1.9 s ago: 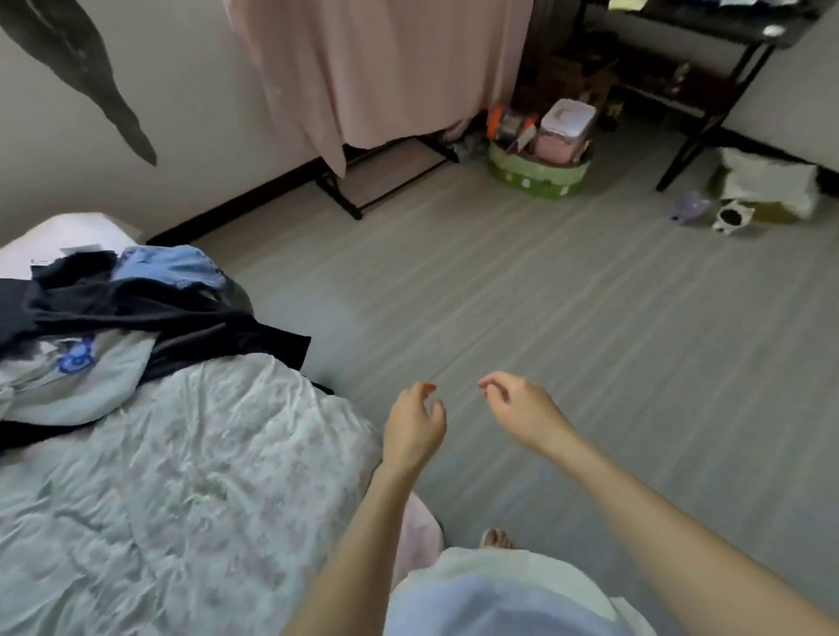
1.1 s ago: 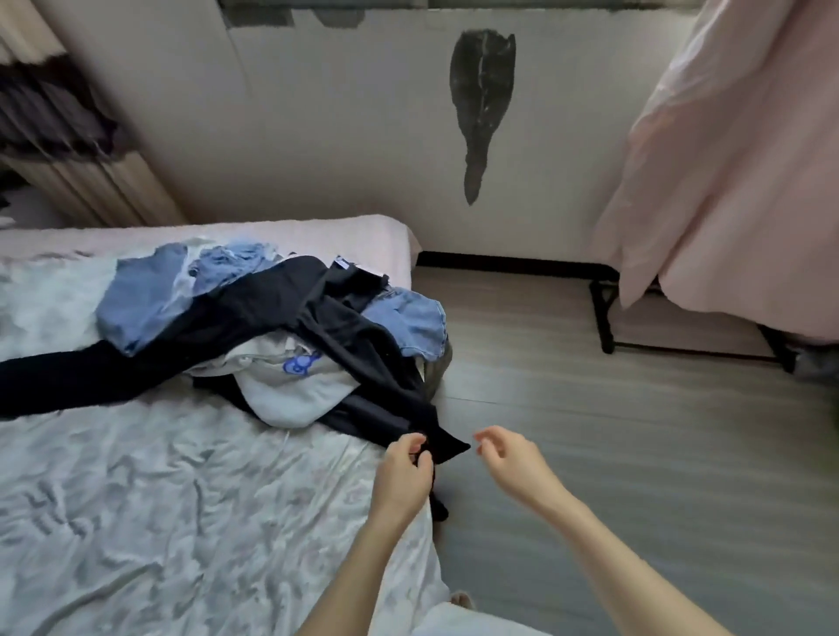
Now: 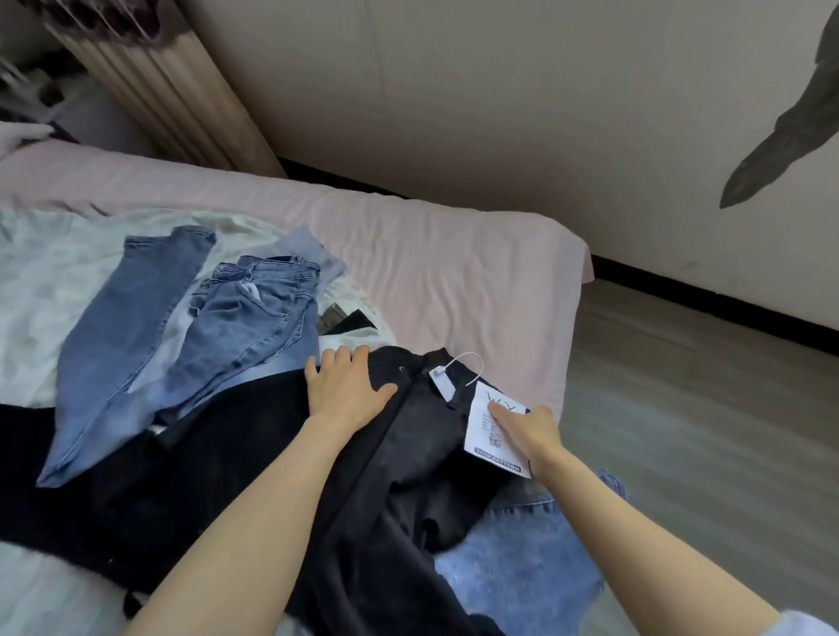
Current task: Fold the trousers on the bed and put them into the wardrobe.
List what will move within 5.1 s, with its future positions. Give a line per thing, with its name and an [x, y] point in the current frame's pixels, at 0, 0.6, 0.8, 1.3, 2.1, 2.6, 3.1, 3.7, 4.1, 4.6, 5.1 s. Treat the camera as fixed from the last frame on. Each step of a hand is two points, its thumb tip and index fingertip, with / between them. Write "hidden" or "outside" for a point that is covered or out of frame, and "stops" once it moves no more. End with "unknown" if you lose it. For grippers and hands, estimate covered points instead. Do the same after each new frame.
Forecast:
black trousers: [354, 485] [334, 607] outside hidden hidden hidden hidden hidden hidden hidden outside
left hand: [391, 377]/[362, 347] [237, 567]/[241, 488] outside unknown
right hand: [485, 406]/[510, 418] [573, 471]/[570, 474] outside unknown

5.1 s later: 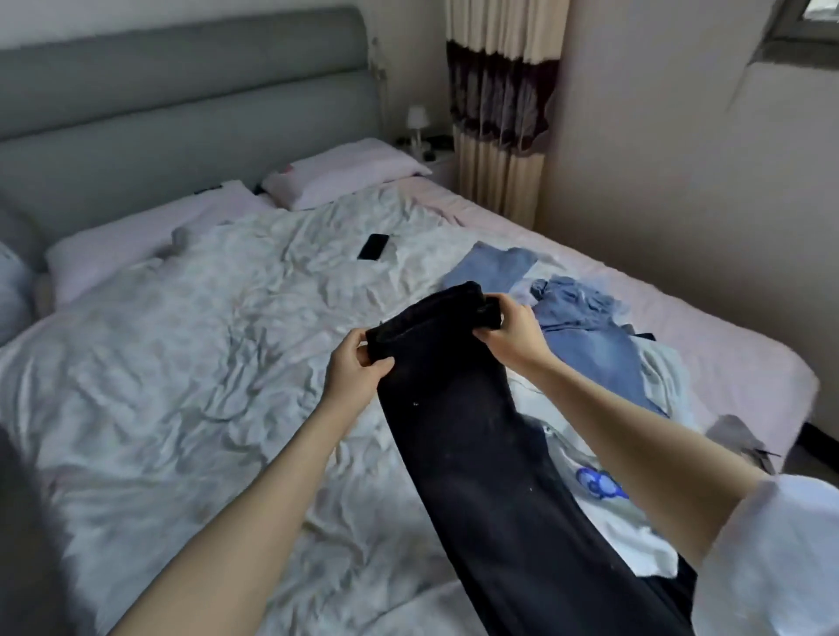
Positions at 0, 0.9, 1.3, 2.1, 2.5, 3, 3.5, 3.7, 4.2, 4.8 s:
black trousers: [505, 498] [523, 538] [543, 578] [536, 556] [511, 526] [490, 516] [531, 576] [531, 591] [528, 579] [487, 521]
left hand: [391, 358]/[387, 339] [454, 483]/[468, 474] [466, 579]/[481, 576] [449, 490]/[442, 480] [421, 459]/[416, 447] [374, 403]/[364, 393] [476, 604]/[477, 560] [507, 635]/[500, 602] [436, 520]/[413, 497] [385, 446]/[377, 429]
right hand: [474, 331]/[472, 304] [517, 433]/[514, 433] [543, 517]/[532, 521] [484, 464]/[460, 437] [458, 418]/[450, 408] [432, 386]/[425, 371] [552, 515]/[522, 504] [573, 577]/[542, 550] [475, 480]/[451, 453] [432, 412]/[423, 394]

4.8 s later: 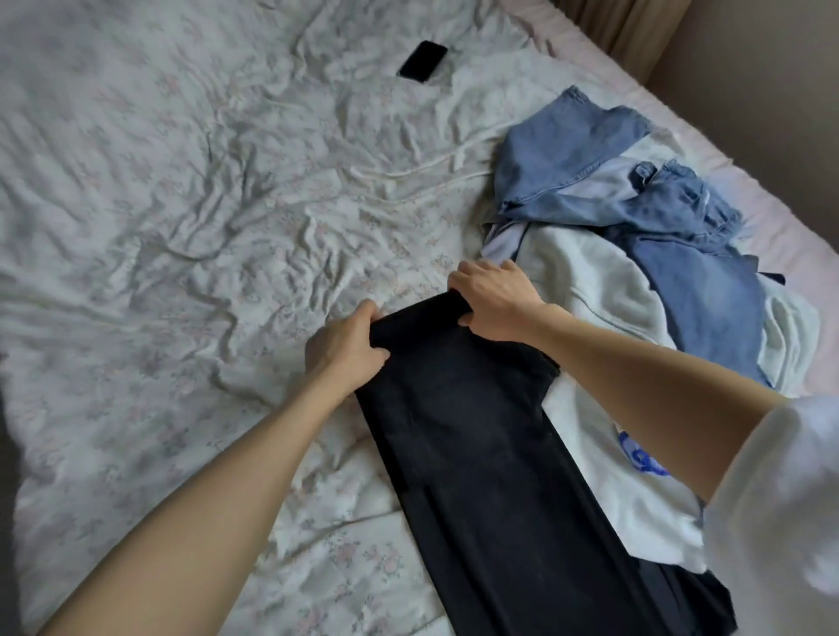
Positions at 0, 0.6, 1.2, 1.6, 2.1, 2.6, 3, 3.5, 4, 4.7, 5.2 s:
black trousers: [498, 472] [495, 522] [503, 514] [498, 510] [516, 491] [510, 561] [518, 564] outside hidden hidden hidden
left hand: [384, 344]/[378, 318] [439, 508]/[445, 465] [425, 442]/[400, 398] [444, 438]/[436, 424] [452, 500]/[448, 467] [470, 499]/[441, 449] [511, 498]/[477, 464] [289, 630]/[154, 553] unknown
right hand: [459, 313]/[452, 284] [555, 444]/[537, 418] [542, 501]/[526, 482] [536, 495]/[529, 460] [593, 430]/[559, 421] [581, 553]/[594, 556] [571, 580]/[614, 549] outside/[642, 585] unknown

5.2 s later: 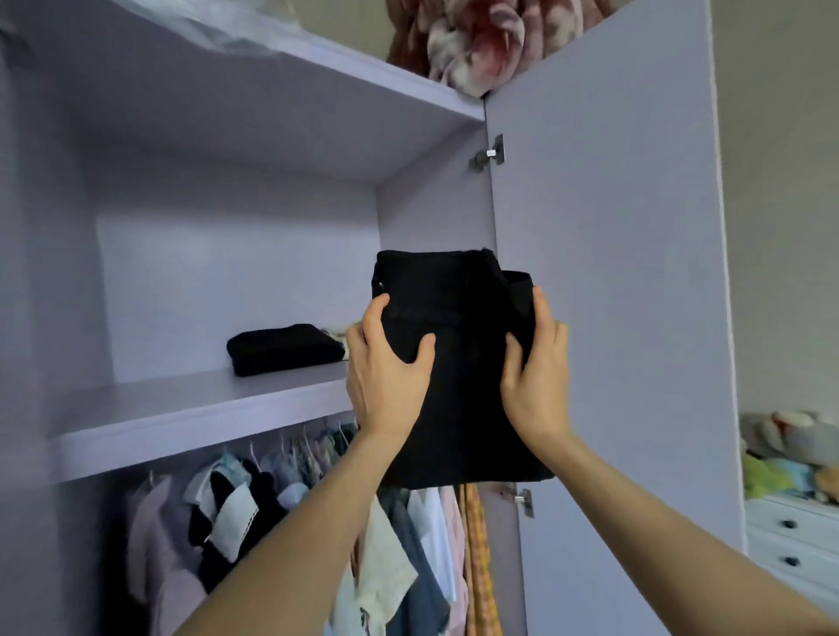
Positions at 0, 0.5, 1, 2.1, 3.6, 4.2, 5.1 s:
black trousers: [456, 370] [320, 300] [282, 334] [321, 364] hidden hidden hidden
left hand: [432, 335]/[386, 296] [298, 267]/[271, 247] [264, 327]/[253, 326] outside unknown
right hand: [513, 335]/[537, 285] [350, 261]/[356, 233] [305, 331]/[301, 326] outside unknown

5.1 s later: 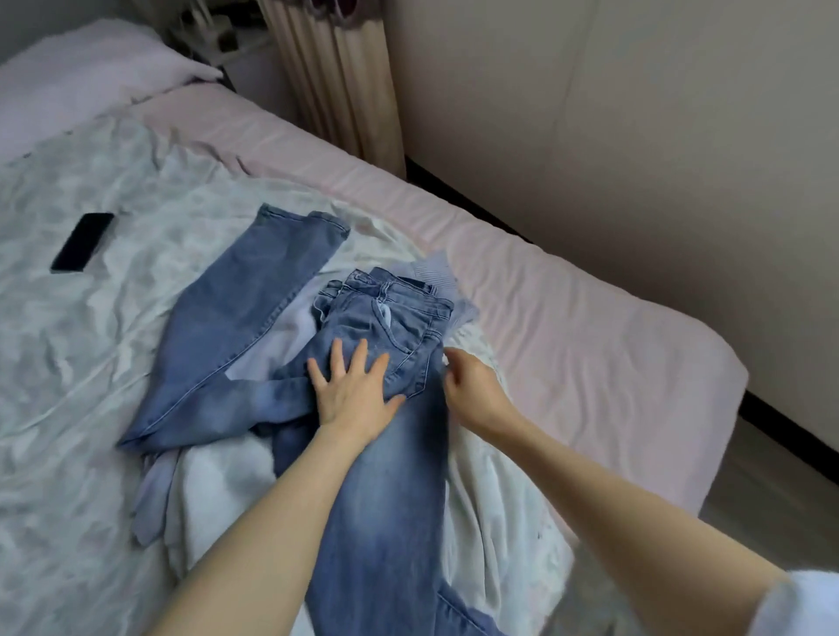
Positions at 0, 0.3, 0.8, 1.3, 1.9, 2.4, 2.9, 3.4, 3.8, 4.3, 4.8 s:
blue jeans: [367, 439] [367, 433] [331, 456] hidden hidden hidden hidden hidden hidden hidden hidden
left hand: [400, 390]/[384, 348] [341, 333]/[337, 340] [257, 386]/[252, 365] unknown
right hand: [453, 372]/[440, 380] [421, 350]/[418, 359] [429, 373]/[410, 344] unknown

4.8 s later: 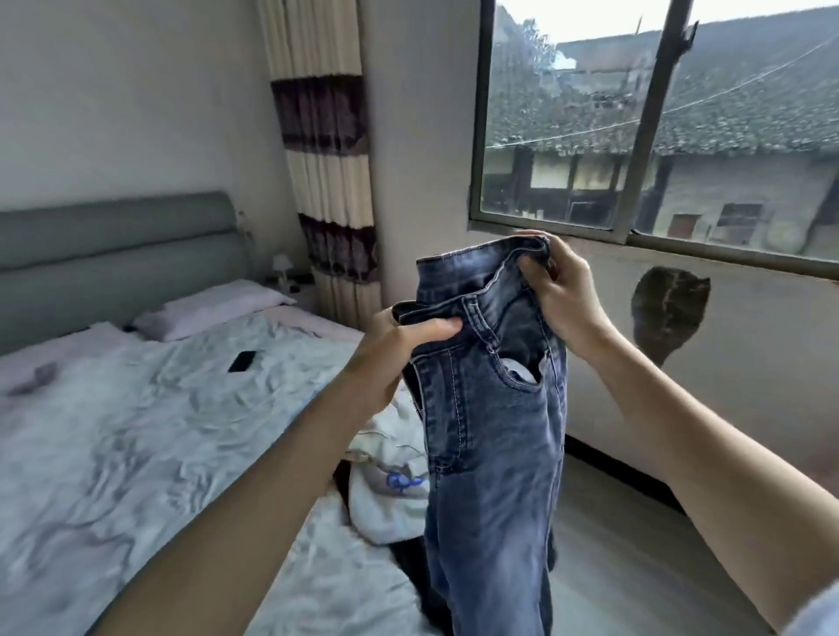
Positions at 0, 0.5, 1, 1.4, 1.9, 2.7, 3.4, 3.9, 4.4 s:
blue jeans: [492, 459] [277, 447] [316, 547] [316, 547] [304, 575] [311, 577] stops
left hand: [459, 328]/[464, 320] [182, 359]/[168, 357] [222, 482]/[208, 481] [331, 548]/[337, 532] [386, 546]/[382, 551] [387, 552]/[388, 525] [315, 521]/[300, 502] [247, 483]/[225, 475] [240, 468]/[210, 455]
right hand: [520, 261]/[512, 241] [232, 320]/[237, 299] [298, 456]/[295, 459] [412, 571]/[404, 571] [449, 617]/[455, 618] [460, 577]/[449, 556] [352, 550]/[351, 539] [282, 495]/[289, 483] [254, 475]/[258, 454]

